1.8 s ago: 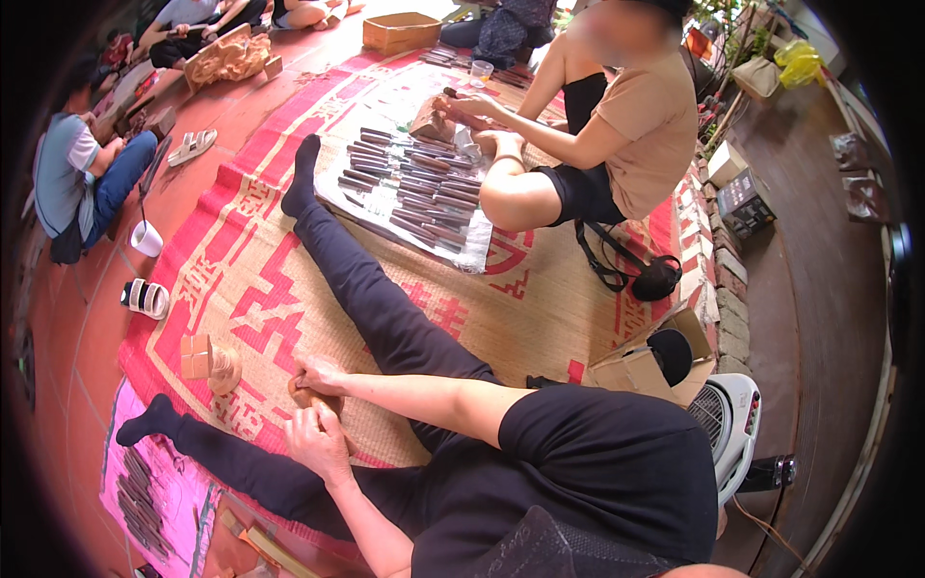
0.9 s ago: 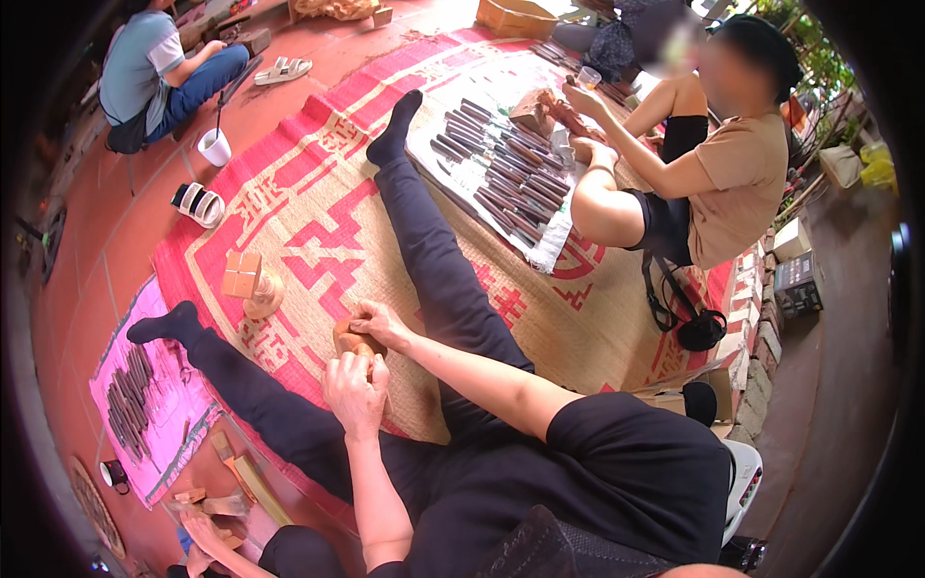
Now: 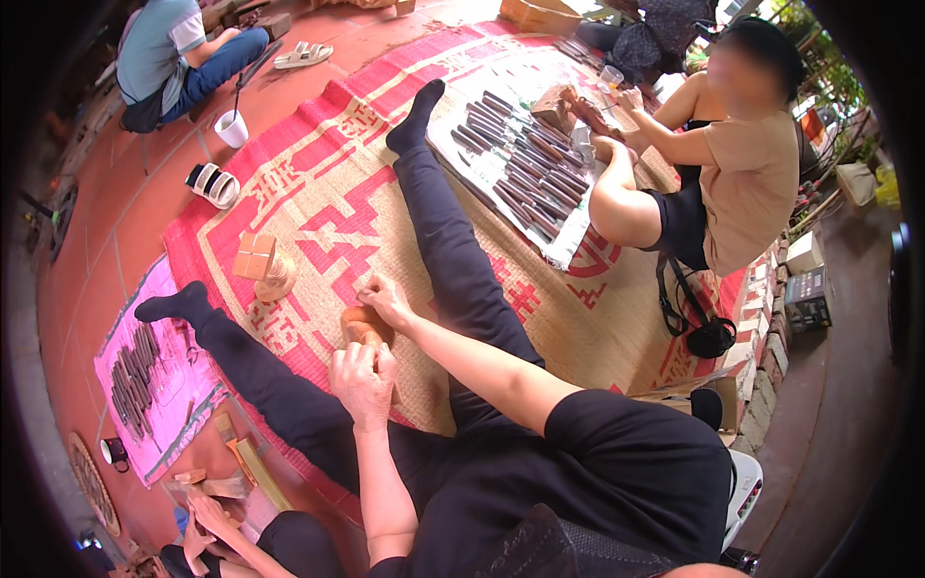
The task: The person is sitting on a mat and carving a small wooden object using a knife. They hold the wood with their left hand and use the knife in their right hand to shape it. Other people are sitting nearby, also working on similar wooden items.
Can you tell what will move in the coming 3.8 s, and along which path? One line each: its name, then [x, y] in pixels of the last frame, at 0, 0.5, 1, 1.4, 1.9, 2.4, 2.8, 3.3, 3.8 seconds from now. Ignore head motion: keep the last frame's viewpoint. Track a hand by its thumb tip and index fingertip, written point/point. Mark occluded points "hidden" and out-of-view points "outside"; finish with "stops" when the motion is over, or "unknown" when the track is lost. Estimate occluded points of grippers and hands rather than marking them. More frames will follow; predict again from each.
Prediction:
light brown wooden carving: [367, 331] [362, 330] [354, 331] [358, 332] [357, 332] [354, 334] [354, 334] [356, 345] [351, 342]
small dark carving blade: [363, 293] [358, 298] [356, 309] [364, 297] [358, 303] [355, 312] [359, 305] [360, 318] [350, 312]
left hand: [383, 347]/[376, 359] [376, 346]/[370, 358] [365, 341]/[361, 354] [359, 342]/[356, 355] [359, 340]/[355, 354] [356, 341]/[353, 354] [353, 341]/[351, 354] [345, 339]/[343, 347] [334, 339]/[332, 348]
right hand: [358, 294]/[365, 295] [355, 301]/[360, 302] [352, 310]/[357, 310] [358, 298]/[362, 300] [354, 306]/[358, 306] [354, 307]/[358, 310] [356, 306]/[360, 308] [354, 321]/[358, 318] [346, 319]/[352, 314]

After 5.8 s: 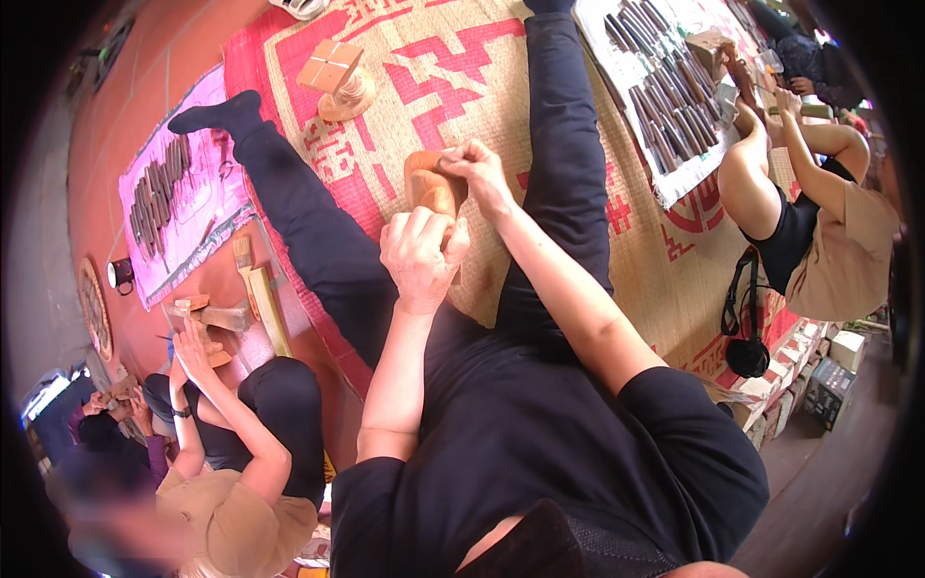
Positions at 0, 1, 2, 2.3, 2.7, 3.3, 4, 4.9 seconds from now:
light brown wooden carving: [435, 194] [432, 188] [443, 194] [446, 193] [448, 196] [448, 196] [456, 203] [449, 198]
small dark carving blade: [444, 159] [436, 147] [446, 138] [445, 135] [441, 137] [442, 151] [448, 144] [462, 139]
left hand: [463, 220]/[450, 233] [471, 216]/[457, 227] [497, 232]/[478, 241] [506, 234]/[485, 240] [514, 240]/[493, 245] [515, 238]/[493, 243] [516, 254]/[495, 260] [510, 239]/[489, 240]
right hand: [443, 157]/[453, 157] [434, 147]/[441, 147] [438, 140]/[443, 140] [438, 137]/[447, 136] [436, 141]/[446, 136] [436, 151]/[441, 145] [451, 145]/[455, 143] [462, 136]/[467, 137]

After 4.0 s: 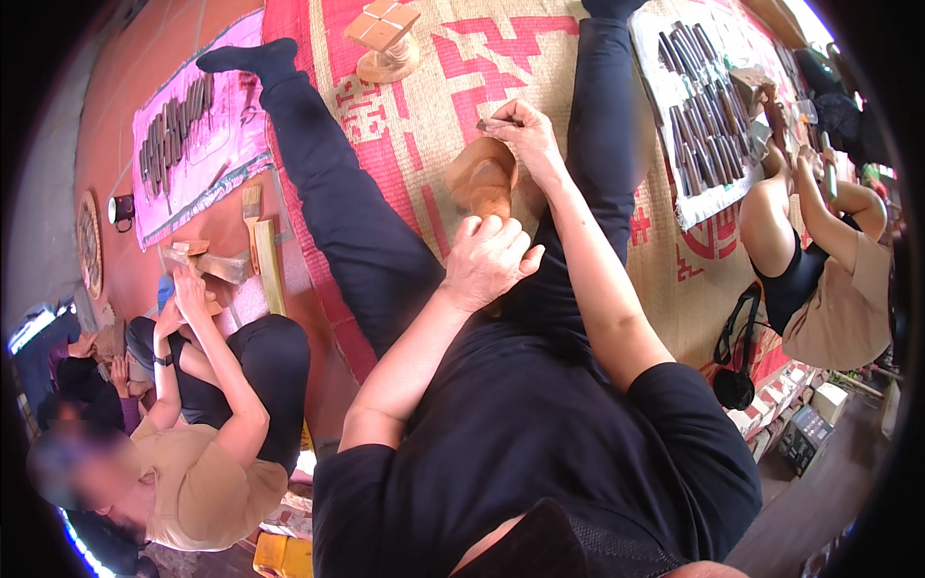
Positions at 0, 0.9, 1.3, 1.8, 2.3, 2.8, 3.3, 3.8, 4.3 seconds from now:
small dark carving blade: [484, 126] [498, 123] [501, 118] [483, 137] [489, 133] [501, 123] [502, 117] [512, 109] [505, 112]
left hand: [537, 247]/[516, 249] [534, 231]/[514, 227] [538, 237]/[517, 235] [538, 240]/[517, 236] [536, 237]/[517, 236] [553, 221]/[528, 218] [554, 214]/[529, 213] [555, 215]/[530, 208] [555, 207]/[530, 205]
right hand: [487, 127]/[490, 126] [498, 120]/[503, 123] [503, 115]/[508, 119] [483, 132]/[489, 133] [493, 131]/[498, 131] [499, 116]/[505, 123] [501, 108]/[510, 116] stops

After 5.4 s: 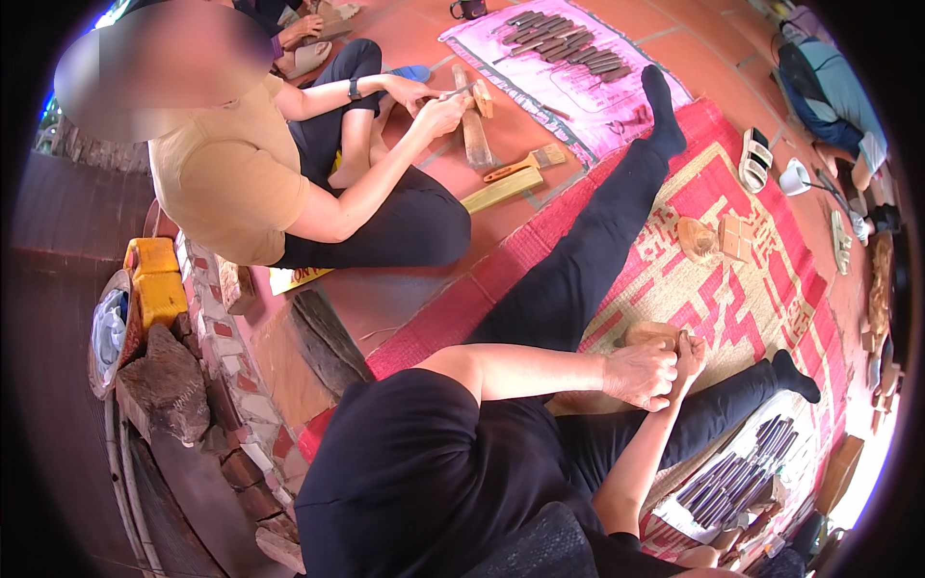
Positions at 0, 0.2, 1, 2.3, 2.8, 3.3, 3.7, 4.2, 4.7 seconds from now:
light brown wooden carving: [650, 338] [650, 341] [650, 345] [651, 342] [663, 356] [665, 357] [664, 358] [664, 352] [661, 351]
small dark carving blade: [684, 335] [686, 334] [677, 340] [682, 336] [665, 327] [668, 327] [674, 331] [667, 328] [671, 337]
left hand: [663, 404]/[655, 389] [661, 408]/[655, 390] [658, 413]/[650, 397] [661, 411]/[653, 397] [644, 398]/[636, 389] [644, 396]/[636, 387] [644, 398]/[636, 388] stops
right hand: [685, 333]/[683, 344] [692, 333]/[689, 342] [677, 338]/[678, 349] [681, 332]/[681, 342] [665, 328]/[669, 328] [669, 325]/[669, 331] [672, 330]/[672, 334] [667, 330]/[667, 330] [674, 338]/[673, 341]

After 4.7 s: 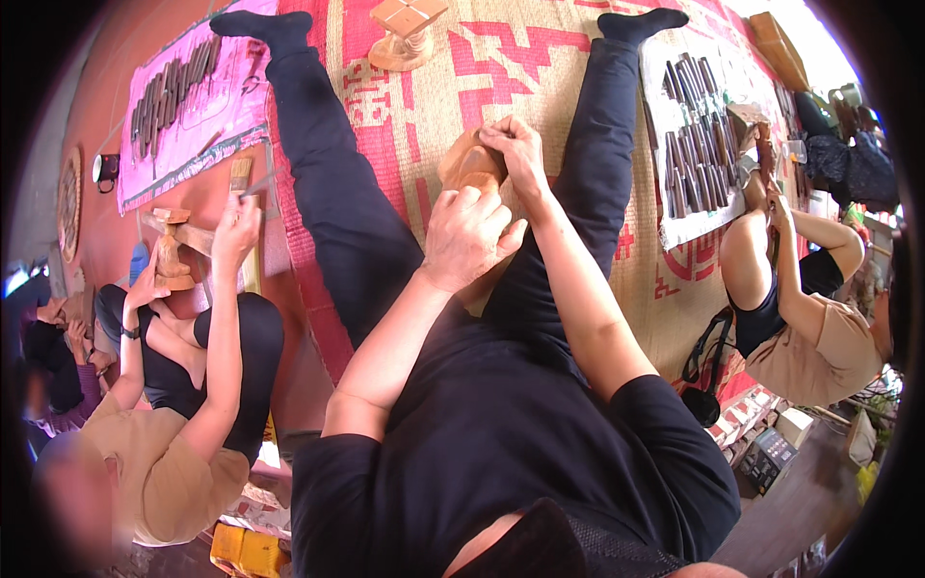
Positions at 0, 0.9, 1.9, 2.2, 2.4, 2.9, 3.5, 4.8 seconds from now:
light brown wooden carving: [471, 169] [469, 175] [479, 179] [475, 180] [480, 177] [477, 180] [480, 186] [494, 170]
small dark carving blade: [484, 133] [477, 134] [491, 112] [481, 132] [489, 122] [483, 135] [502, 132] [491, 116]
left hand: [518, 223]/[498, 224] [517, 226]/[499, 227] [523, 239]/[508, 238] [530, 236]/[512, 238] [530, 236]/[513, 236] [532, 236]/[515, 237] [531, 248]/[511, 250] [527, 221]/[508, 222]
right hand: [486, 130]/[489, 133] [477, 135]/[482, 135] [489, 118]/[492, 118] [481, 133]/[487, 131] [489, 121]/[494, 120] [481, 135]/[487, 134] [501, 135]/[506, 133] [488, 116]/[500, 117]

